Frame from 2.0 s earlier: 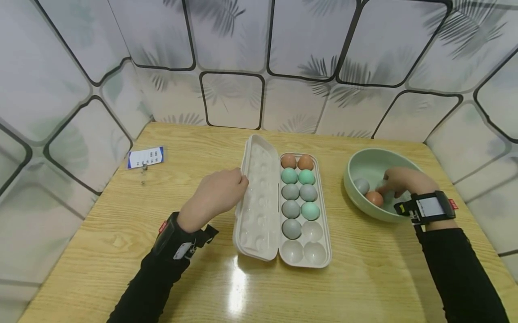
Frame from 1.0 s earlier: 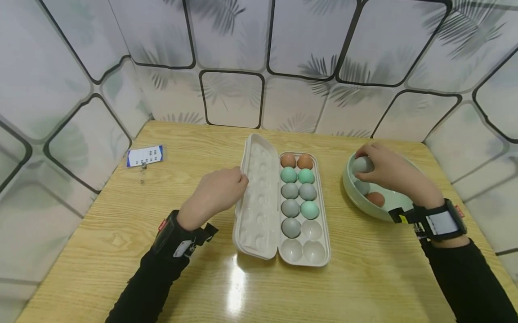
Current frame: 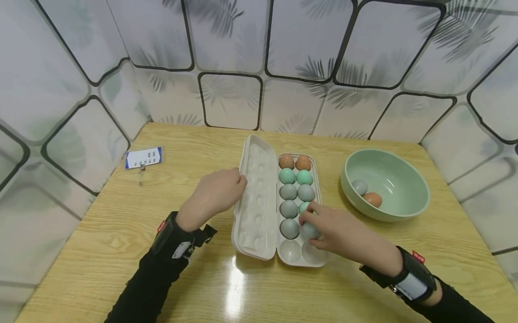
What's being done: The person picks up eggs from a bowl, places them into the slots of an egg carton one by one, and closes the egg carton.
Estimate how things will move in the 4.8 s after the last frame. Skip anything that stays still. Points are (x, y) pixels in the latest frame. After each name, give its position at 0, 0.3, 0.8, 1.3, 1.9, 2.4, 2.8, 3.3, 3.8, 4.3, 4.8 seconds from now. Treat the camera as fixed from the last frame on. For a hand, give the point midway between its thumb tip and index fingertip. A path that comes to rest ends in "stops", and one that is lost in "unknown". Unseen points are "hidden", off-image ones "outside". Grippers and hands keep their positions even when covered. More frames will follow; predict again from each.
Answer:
right hand: (306, 234) (307, 235) (309, 232) (308, 232) (318, 215) (355, 181) (357, 184) (355, 187) (355, 187) (356, 187) (349, 184)

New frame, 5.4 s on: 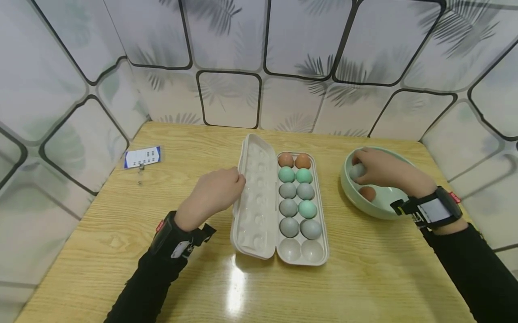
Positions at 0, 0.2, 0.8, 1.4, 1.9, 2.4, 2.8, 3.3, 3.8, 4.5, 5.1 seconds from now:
gray egg: (358, 171) (355, 172) (299, 232) (290, 252) stops
brown egg: (367, 193) (367, 193) (367, 193) (367, 193) (367, 193) (367, 193) (367, 193) (367, 193) (367, 193) (358, 183) (354, 175)
right hand: (353, 173) (348, 176) (299, 235) (288, 257) (287, 257) (296, 245) (329, 193) (354, 175) (358, 187) (356, 186) (348, 176)

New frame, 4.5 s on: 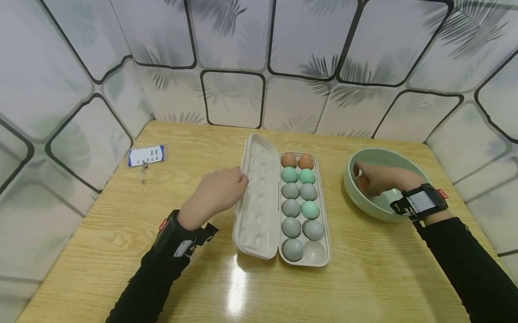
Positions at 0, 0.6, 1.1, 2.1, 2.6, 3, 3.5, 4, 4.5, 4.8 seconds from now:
brown egg: (363, 184) (358, 176) (366, 168) (314, 254) stops
white egg carton: (277, 200) (277, 200) (277, 200) (278, 200) (278, 201) (278, 202) (279, 204) (279, 204) (284, 204) (296, 205)
left hand: (243, 183) (243, 183) (242, 183) (242, 183) (242, 184) (242, 184) (243, 185) (244, 184) (254, 173) (280, 177)
right hand: (360, 187) (352, 177) (356, 173) (315, 255) (311, 255) (311, 256) (311, 257) (311, 257) (333, 223) (330, 224)

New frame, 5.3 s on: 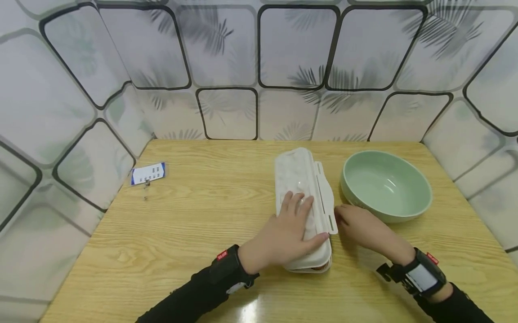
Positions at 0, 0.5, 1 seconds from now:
left hand: (318, 213) (326, 226) unknown
right hand: (333, 220) (333, 203) unknown

